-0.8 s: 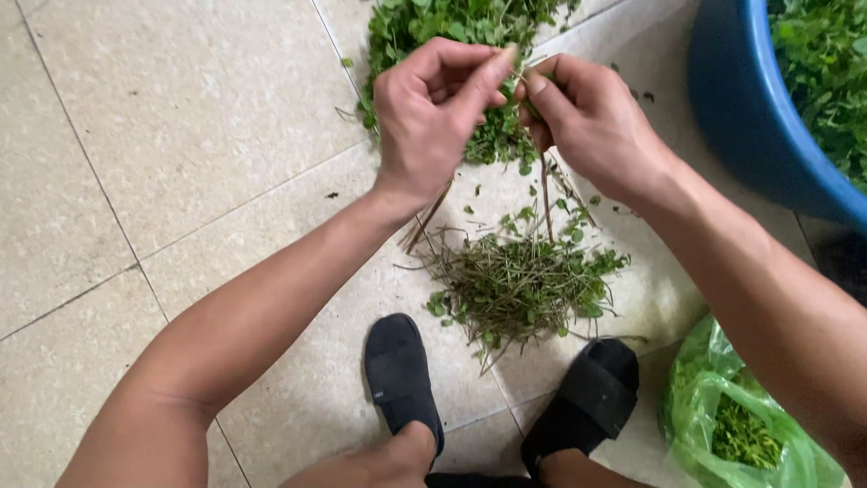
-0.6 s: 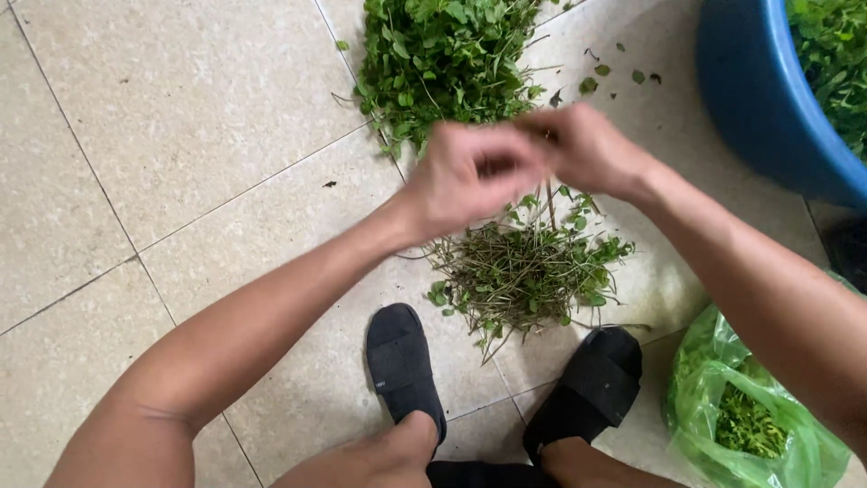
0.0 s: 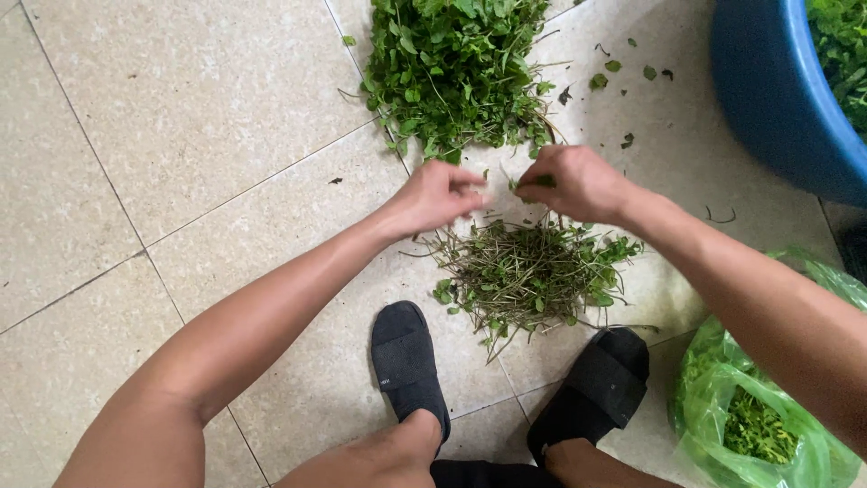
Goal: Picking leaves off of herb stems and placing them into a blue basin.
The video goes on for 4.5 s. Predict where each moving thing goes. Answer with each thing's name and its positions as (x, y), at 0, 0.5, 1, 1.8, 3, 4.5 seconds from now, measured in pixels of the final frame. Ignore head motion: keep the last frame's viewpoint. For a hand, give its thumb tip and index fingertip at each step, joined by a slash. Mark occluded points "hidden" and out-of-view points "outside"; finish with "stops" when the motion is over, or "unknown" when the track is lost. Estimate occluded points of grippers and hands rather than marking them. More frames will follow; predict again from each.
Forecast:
small herb sprig: (513, 183) (504, 134) (508, 103) hidden hidden hidden
long leafy herb sprig: hidden hidden hidden hidden (463, 100) (443, 86)
handful of herb leaves: (545, 180) (551, 138) (550, 111) (580, 124) (562, 144) (573, 75)
left hand: (491, 201)/(488, 192) (500, 120)/(499, 123) (489, 84)/(495, 80) (511, 254)/(514, 230) (462, 98)/(474, 101) (443, 80)/(457, 79)
right hand: (522, 196)/(523, 192) (518, 152)/(515, 156) (523, 104)/(525, 117) (571, 83)/(553, 105) (536, 121)/(522, 139) (546, 35)/(533, 41)

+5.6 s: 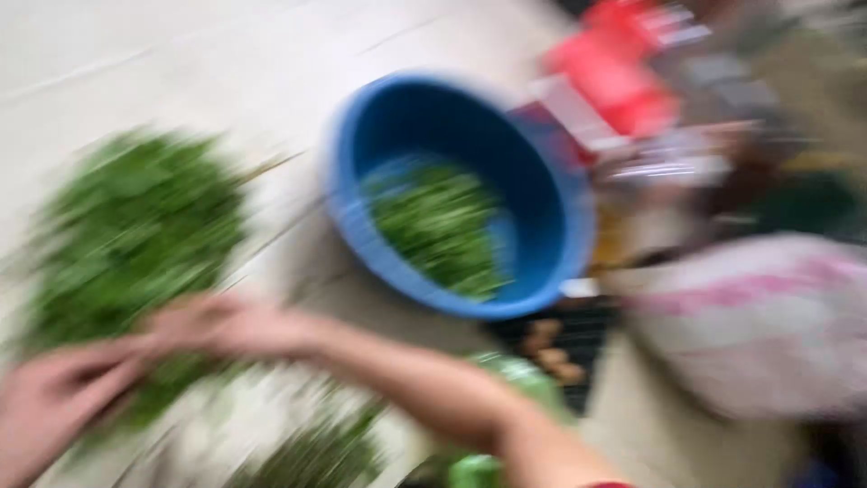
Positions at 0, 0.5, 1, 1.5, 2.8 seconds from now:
long leafy herb sprig: (142, 363) (180, 329) (221, 291) (250, 248) (246, 241)
handful of herb leaves: hidden (277, 287) (289, 270) (302, 250) (311, 254)
right hand: (187, 342)/(170, 327) (259, 295)/(250, 293) (311, 278)/(286, 265) (263, 261)/(265, 269) (272, 254)/(267, 270)

